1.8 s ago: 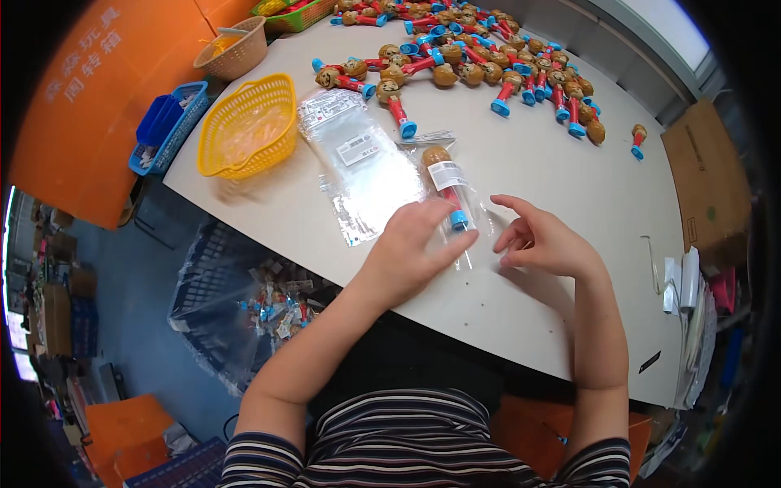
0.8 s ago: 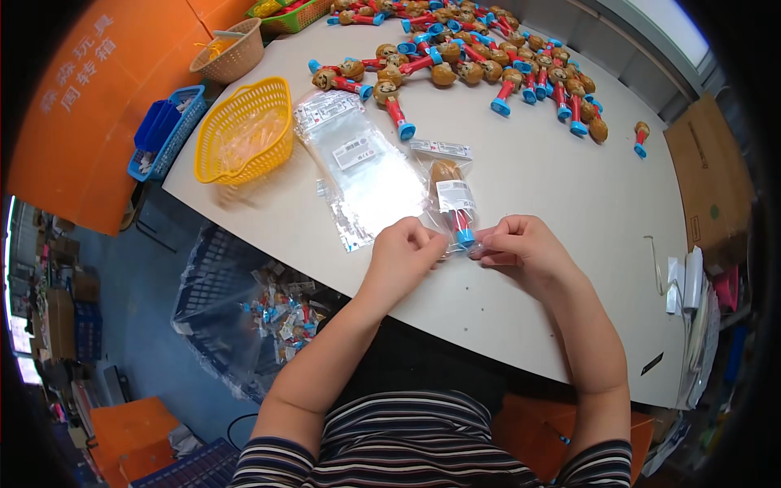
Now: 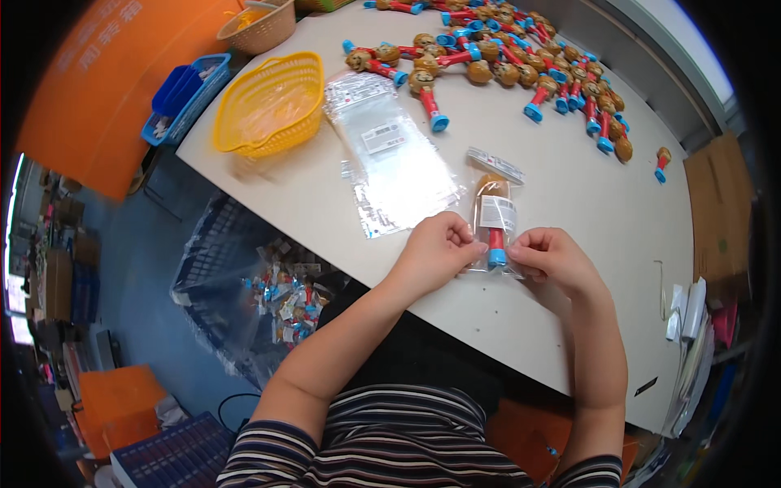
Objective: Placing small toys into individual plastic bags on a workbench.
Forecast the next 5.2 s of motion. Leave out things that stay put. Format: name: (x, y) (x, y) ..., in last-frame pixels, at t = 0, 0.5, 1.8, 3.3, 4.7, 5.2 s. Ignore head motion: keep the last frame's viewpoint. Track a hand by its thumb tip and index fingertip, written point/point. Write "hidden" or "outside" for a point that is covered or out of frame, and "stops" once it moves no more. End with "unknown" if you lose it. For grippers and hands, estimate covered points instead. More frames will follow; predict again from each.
toy packed in clear plastic bag: (494, 215) (477, 206) hidden hidden hidden hidden
red toy with brown head and blue base: (539, 98) (539, 98) (539, 98) (539, 98) (491, 212) (493, 191)
clear plastic bag with label: (388, 152) (388, 152) (388, 152) (411, 164) (396, 169) (418, 154)
left hand: (485, 246)/(468, 239) (474, 252)/(460, 248) (423, 200)/(422, 191) (446, 225)/(434, 211) (440, 203)/(436, 187) (455, 198)/(463, 186)
right hand: (511, 249)/(515, 259) (516, 248)/(510, 231) (506, 236)/(498, 245) (445, 196)/(456, 220) (537, 214)/(519, 214) (529, 216)/(515, 203)

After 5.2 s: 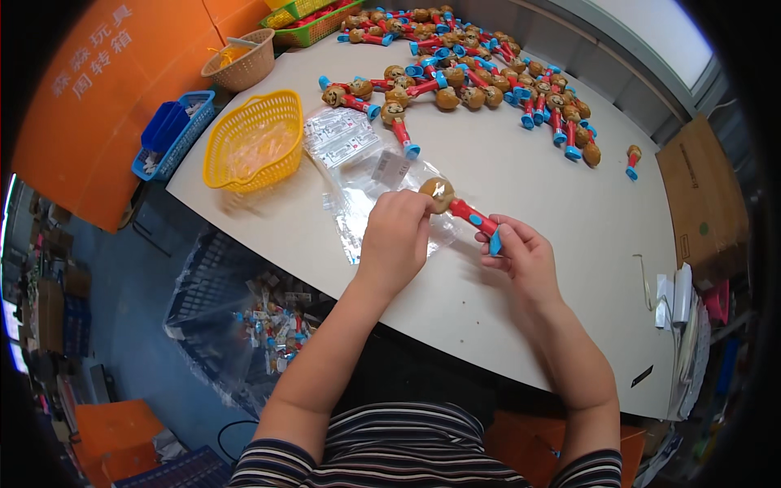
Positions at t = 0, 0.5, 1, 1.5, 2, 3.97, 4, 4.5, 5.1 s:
red toy with brown head and blue base: (463, 211) (454, 211) (455, 221) (444, 224) (425, 231) (430, 213) (428, 214) (432, 224) (434, 220)
clear plastic bag with label: (390, 183) (382, 182) (393, 177) (408, 189) (393, 205) (415, 192) (410, 196) (422, 210) (427, 211)
left hand: (427, 221)/(433, 209) (420, 209)/(425, 196) (450, 238)/(460, 230) (438, 249)/(442, 240) (437, 269)/(441, 255) (463, 245)/(459, 240) (467, 245)/(463, 241) (477, 261)/(476, 254) (467, 266)/(467, 258)
right hand: (498, 230)/(485, 219) (481, 253)/(479, 234) (480, 247)/(482, 236) (459, 260)/(470, 247) (453, 266)/(469, 253) (469, 257)/(485, 245) (470, 257)/(485, 245) (472, 253)/(471, 224) (470, 257)/(467, 240)

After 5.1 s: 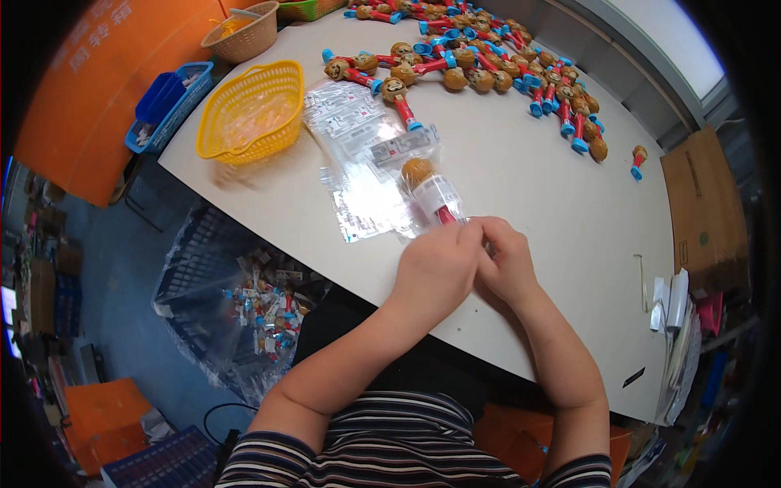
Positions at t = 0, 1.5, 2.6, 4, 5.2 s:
clear plastic bag with label: (428, 190) (434, 194) (440, 195) (445, 198) (443, 203)
left hand: (468, 251)/(468, 242) (399, 261)/(398, 264) (325, 163)/(330, 139) (416, 273)/(425, 262) (424, 289)/(426, 274)
right hand: (471, 241)/(468, 224) (484, 242)/(471, 255) (480, 257)/(472, 265) (477, 274)/(479, 267) (476, 274)/(482, 267)

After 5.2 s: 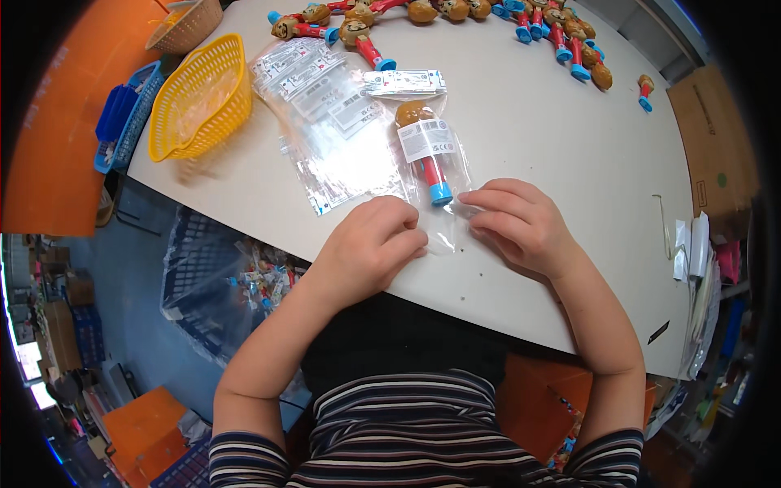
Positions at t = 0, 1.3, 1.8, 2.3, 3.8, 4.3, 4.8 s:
red toy with brown head and blue base: (426, 151) (431, 153) (429, 159) (437, 167) (436, 161) (436, 165) (439, 168)
left hand: (418, 254)/(417, 238) (423, 244)/(434, 232) (420, 224)/(418, 221) (436, 228)/(434, 225) (423, 241)/(432, 228) (428, 245)/(427, 233) (420, 218)/(414, 225)
right hand: (478, 230)/(483, 223) (483, 228)/(488, 219) (489, 217)/(490, 213) (474, 236)/(472, 223) (488, 229)/(489, 218) (485, 232)/(490, 223) (487, 211)/(490, 220)

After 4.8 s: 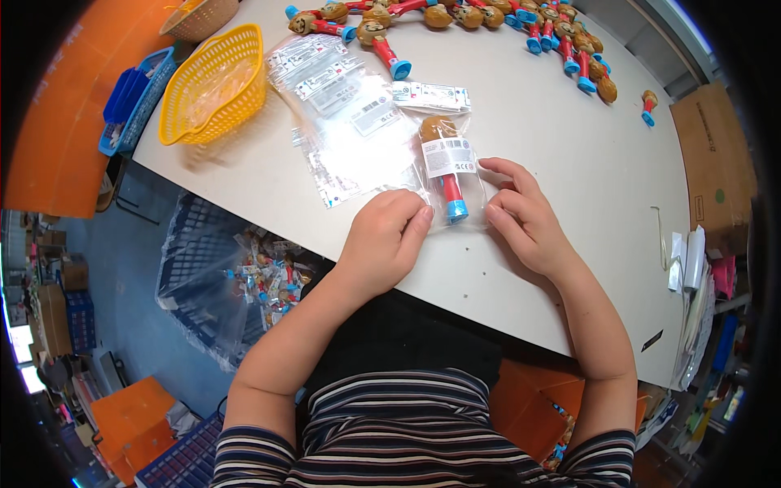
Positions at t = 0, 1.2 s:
left hand: (427, 216)/(421, 223) (456, 217)/(447, 207)
right hand: (492, 213)/(494, 222) (494, 200)/(497, 181)

